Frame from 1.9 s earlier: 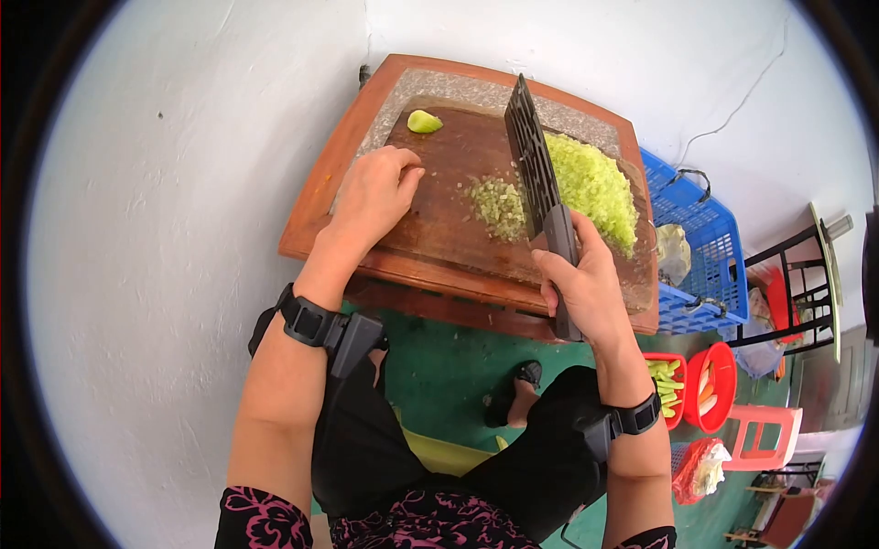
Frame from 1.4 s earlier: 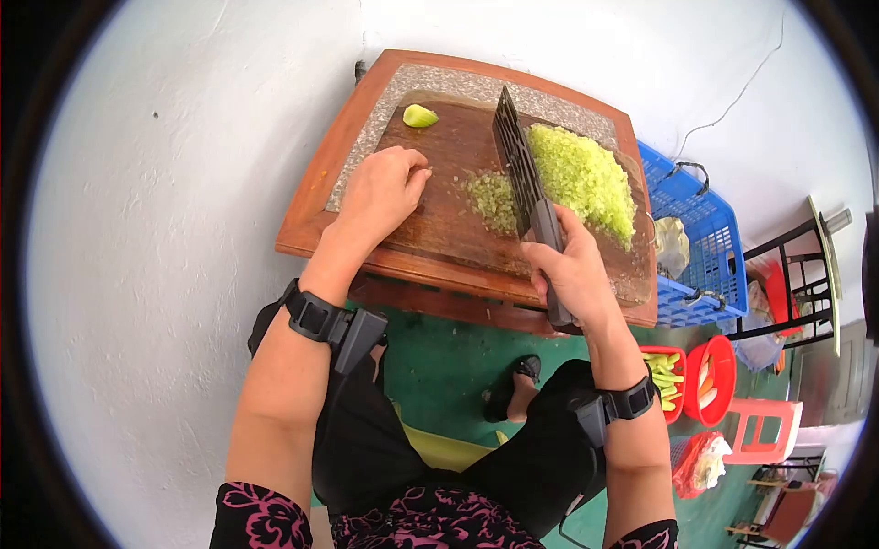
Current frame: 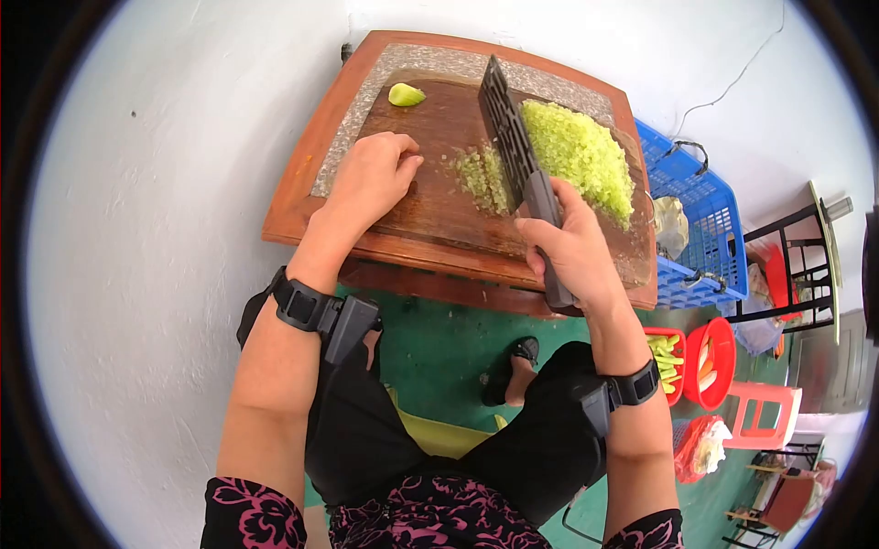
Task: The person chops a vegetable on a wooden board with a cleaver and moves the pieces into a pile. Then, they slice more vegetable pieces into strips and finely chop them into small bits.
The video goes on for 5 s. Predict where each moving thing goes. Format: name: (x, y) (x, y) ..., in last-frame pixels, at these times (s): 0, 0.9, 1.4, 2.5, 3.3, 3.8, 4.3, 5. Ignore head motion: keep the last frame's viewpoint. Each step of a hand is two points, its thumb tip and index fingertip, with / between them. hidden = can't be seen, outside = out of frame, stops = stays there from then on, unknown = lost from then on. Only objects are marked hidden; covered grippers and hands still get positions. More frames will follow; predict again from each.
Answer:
cleaver with patterned blade: (516, 151) (487, 166) (499, 153) (504, 141) (518, 134) (514, 145) (496, 149) (547, 139)
left hand: (415, 156)/(413, 147) (394, 150)/(389, 141) (389, 151)/(384, 143) unknown
right hand: (522, 221)/(527, 187) (499, 234)/(506, 196) (506, 221)/(511, 186) (513, 222)/(517, 183) (521, 216)/(525, 180) (521, 218)/(527, 181) (503, 222)/(509, 188) (556, 210)/(557, 176)

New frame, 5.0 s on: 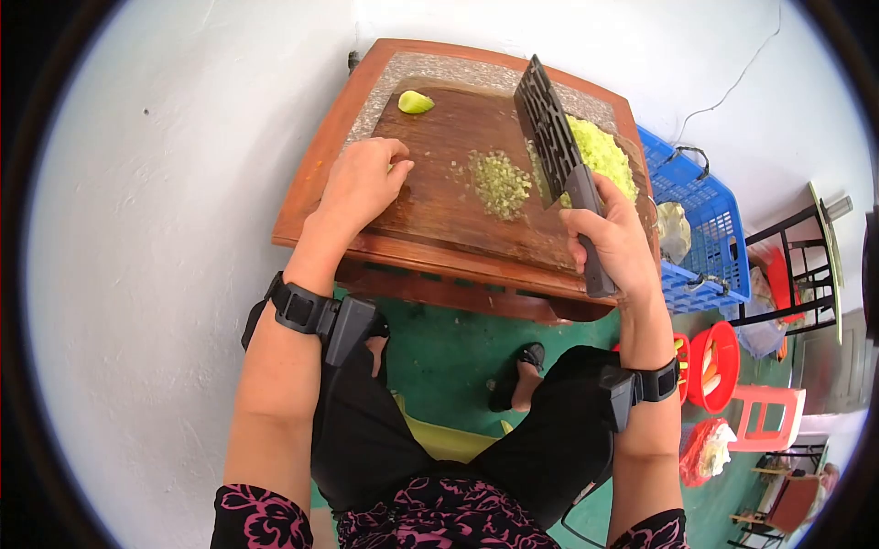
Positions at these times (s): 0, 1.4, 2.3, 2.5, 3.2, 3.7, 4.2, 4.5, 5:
cleaver with patterned blade: (555, 144) (523, 157) (535, 149) (517, 159) (524, 155) (526, 155) (528, 151) (523, 163) (533, 160)
right hand: (565, 213)/(565, 181) (533, 229)/(535, 195) (547, 221)/(546, 190) (526, 227)/(530, 192) (535, 227)/(535, 194) (537, 225)/(539, 191) (544, 228)/(542, 196) (532, 238)/(534, 203) (544, 235)/(545, 201)

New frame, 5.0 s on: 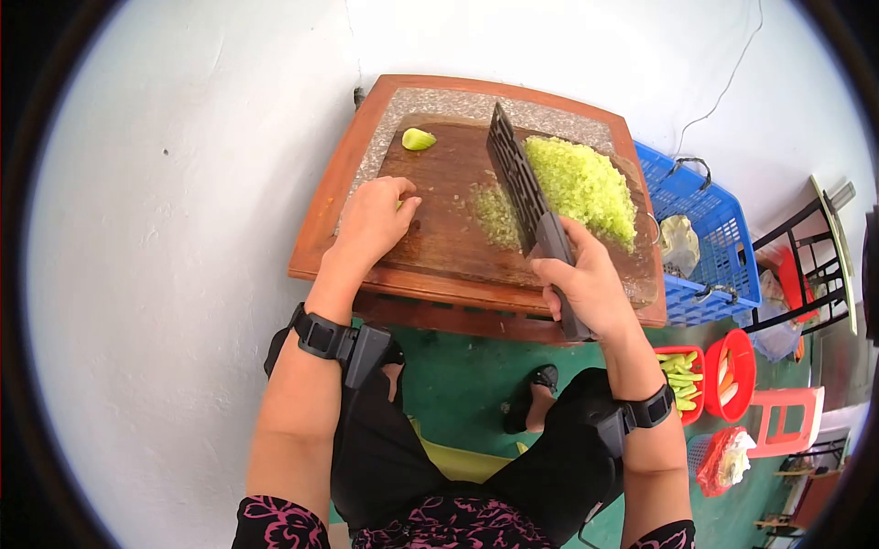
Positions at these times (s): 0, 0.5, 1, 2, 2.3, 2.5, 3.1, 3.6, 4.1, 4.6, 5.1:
cleaver with patterned blade: (525, 192) (445, 233) (457, 241) (609, 182) (616, 164) (555, 201) (540, 204) (593, 184) (626, 172) (605, 168) (596, 195)
left hand: (414, 199)/(408, 191) (327, 152)/(325, 148) (354, 164)/(351, 162) (373, 168)/(369, 166) (379, 172)/(375, 169) (392, 173)/(387, 170) (418, 175)/(413, 171) (437, 188)/(434, 180) (439, 189)/(435, 181) (390, 136)/(379, 128) (429, 146)/(418, 136)
right hand: (538, 262)/(539, 229) (491, 326)/(487, 271) (502, 336)/(495, 279) (654, 222)/(639, 205) (655, 230)/(641, 197) (582, 277)/(587, 220) (565, 288)/(567, 239) (643, 223)/(628, 204) (670, 213)/(655, 198) (627, 229)/(626, 198) (618, 253)/(614, 223)

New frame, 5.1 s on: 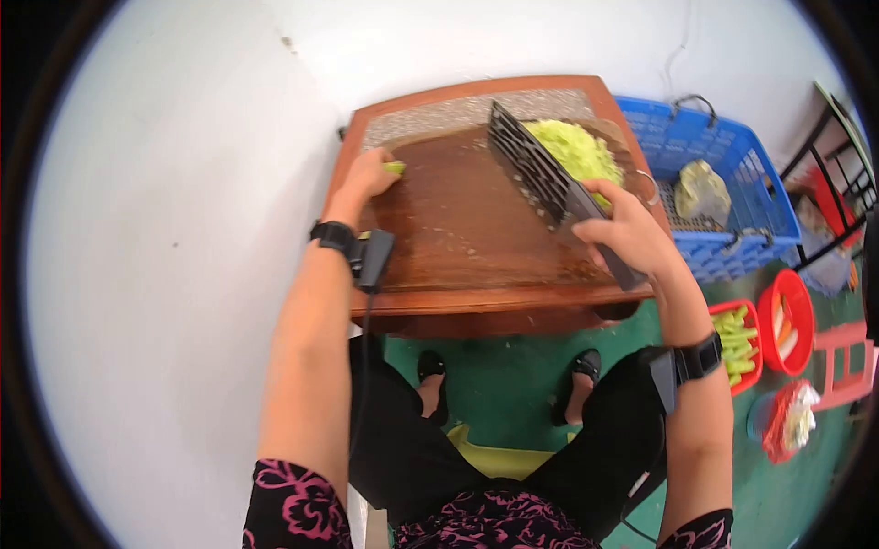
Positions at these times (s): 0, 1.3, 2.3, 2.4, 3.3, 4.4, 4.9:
cleaver with patterned blade: (544, 176) hidden hidden hidden (801, 351) (522, 143) (534, 157)
tapered green vegetable end piece: (393, 169) (411, 181) stops
stack of round green vegetable slices: (375, 242) (375, 242) (375, 242) (375, 242) (375, 242) (372, 250) (453, 214)
left hand: (399, 171)/(389, 163) (513, 230)/(519, 218) (578, 309)/(571, 284) (578, 306)/(570, 278) (390, 340)/(381, 318) (372, 251)/(372, 236) (445, 206)/(444, 203)

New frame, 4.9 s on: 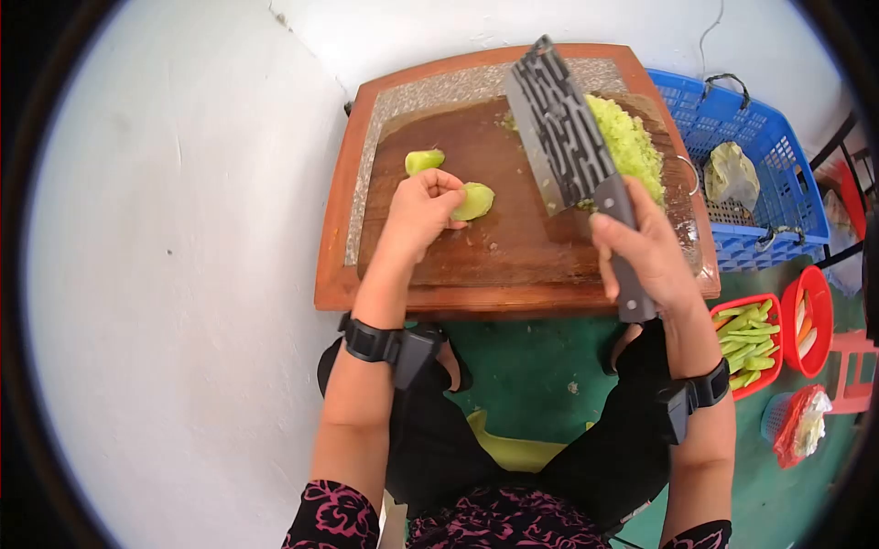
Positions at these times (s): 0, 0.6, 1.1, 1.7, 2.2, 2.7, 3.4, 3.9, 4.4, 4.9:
cleaver with patterned blade: (570, 141) (545, 185) (525, 176) (527, 177) (506, 199) (524, 178) (509, 191) (494, 186) (506, 188) (500, 192)
stack of round green vegetable slices: (471, 202) (485, 219) (502, 210) (509, 214) (510, 220) (509, 214) (511, 220) stops
left hand: (462, 193)/(461, 188) (467, 213)/(459, 204) (485, 219)/(477, 199) (499, 231)/(502, 216) stops
right hand: (591, 217)/(593, 195) (560, 265)/(560, 230) (550, 259)/(550, 214) (571, 274)/(565, 231) (563, 304)/(565, 256) (570, 261)/(569, 239) (569, 280)/(556, 236) (554, 271)/(563, 250) (569, 281)/(551, 234) (560, 284)/(547, 242)

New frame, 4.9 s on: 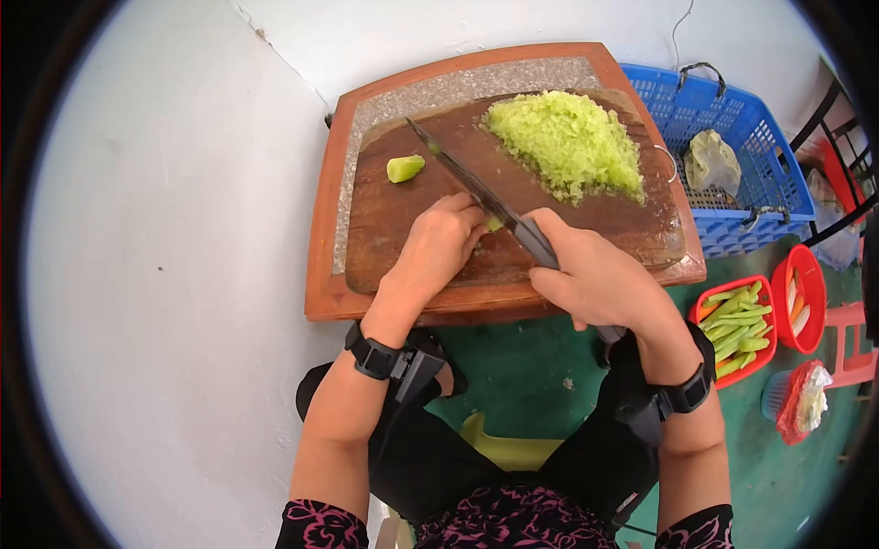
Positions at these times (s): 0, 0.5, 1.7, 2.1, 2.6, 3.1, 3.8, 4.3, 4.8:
right hand: (544, 275)/(529, 236) (547, 270)/(531, 234) (548, 281)/(534, 239) (545, 286)/(535, 248) (529, 270)/(528, 241) (542, 289)/(529, 249) (528, 264)/(522, 233) (538, 290)/(527, 250) (539, 294)/(525, 250)

